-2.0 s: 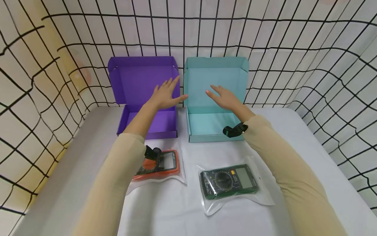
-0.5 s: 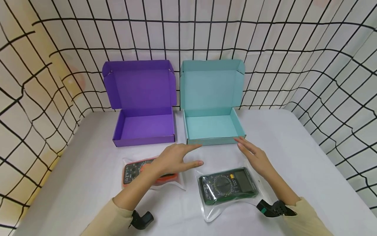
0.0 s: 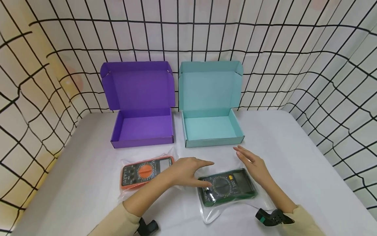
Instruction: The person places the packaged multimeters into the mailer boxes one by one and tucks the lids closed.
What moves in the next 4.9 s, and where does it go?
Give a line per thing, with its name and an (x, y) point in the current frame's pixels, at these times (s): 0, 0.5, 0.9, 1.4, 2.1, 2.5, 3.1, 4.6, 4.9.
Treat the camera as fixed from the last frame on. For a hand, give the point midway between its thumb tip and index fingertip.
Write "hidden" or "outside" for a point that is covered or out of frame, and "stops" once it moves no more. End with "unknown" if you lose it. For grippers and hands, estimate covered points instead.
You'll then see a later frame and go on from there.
green multimeter in clear bag: (227, 187) (227, 187) (227, 187) (228, 186) (225, 179) (216, 160) (210, 139) (208, 123) (209, 124)
left hand: (215, 173) (227, 182) (232, 188) (225, 188) (223, 180) (214, 161) (208, 140) (208, 122) (210, 123)
right hand: (238, 150) (249, 129) (245, 130) (243, 132) stops

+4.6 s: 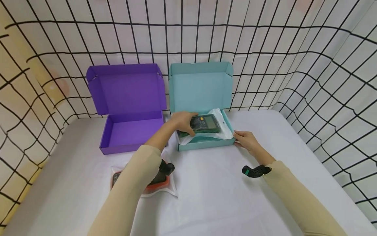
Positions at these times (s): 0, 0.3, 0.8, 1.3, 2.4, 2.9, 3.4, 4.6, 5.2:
teal mailer box: (201, 113) (201, 113) (201, 113) (201, 113) (201, 114) (204, 116) (206, 122) (205, 133) (205, 133)
left hand: (200, 124) (202, 125) (202, 128) (202, 123) (176, 95) (174, 96) (176, 105) (184, 134) (184, 134)
right hand: (236, 133) (236, 133) (236, 134) (236, 133) (234, 94) (237, 100) (242, 105) (236, 133) (236, 133)

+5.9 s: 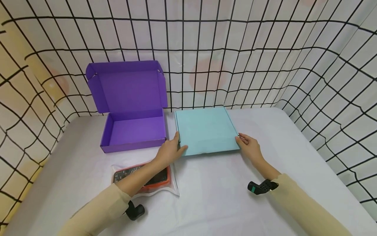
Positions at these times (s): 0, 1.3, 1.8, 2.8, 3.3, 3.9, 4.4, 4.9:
left hand: (186, 139) (186, 138) (183, 131) (182, 128) (182, 128) unknown

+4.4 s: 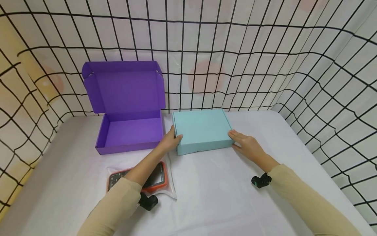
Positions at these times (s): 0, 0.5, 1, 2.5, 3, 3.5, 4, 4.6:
right hand: (233, 140) (233, 139) (233, 139) (231, 125) stops

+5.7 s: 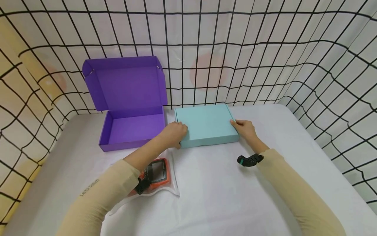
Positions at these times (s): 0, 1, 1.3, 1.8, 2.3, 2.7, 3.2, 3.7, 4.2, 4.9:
left hand: (183, 139) (184, 140) (183, 140) (184, 140) (185, 142) (185, 143) (185, 141) (185, 141) (186, 139) (191, 132)

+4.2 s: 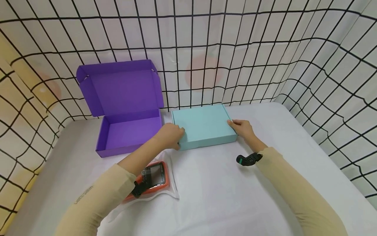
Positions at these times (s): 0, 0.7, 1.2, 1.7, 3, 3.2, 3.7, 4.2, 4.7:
orange multimeter in clear bag: (142, 180) (142, 180) (142, 180) (142, 180) (138, 181) (139, 180) (123, 177) (115, 151) (120, 130)
left hand: (183, 141) (188, 134) (170, 138) (142, 147) (146, 179) (146, 179) (130, 177) (122, 151) (125, 129)
right hand: (233, 121) (232, 118) (204, 115) (166, 123) (164, 130) (165, 134) (165, 134) (164, 133) (164, 130)

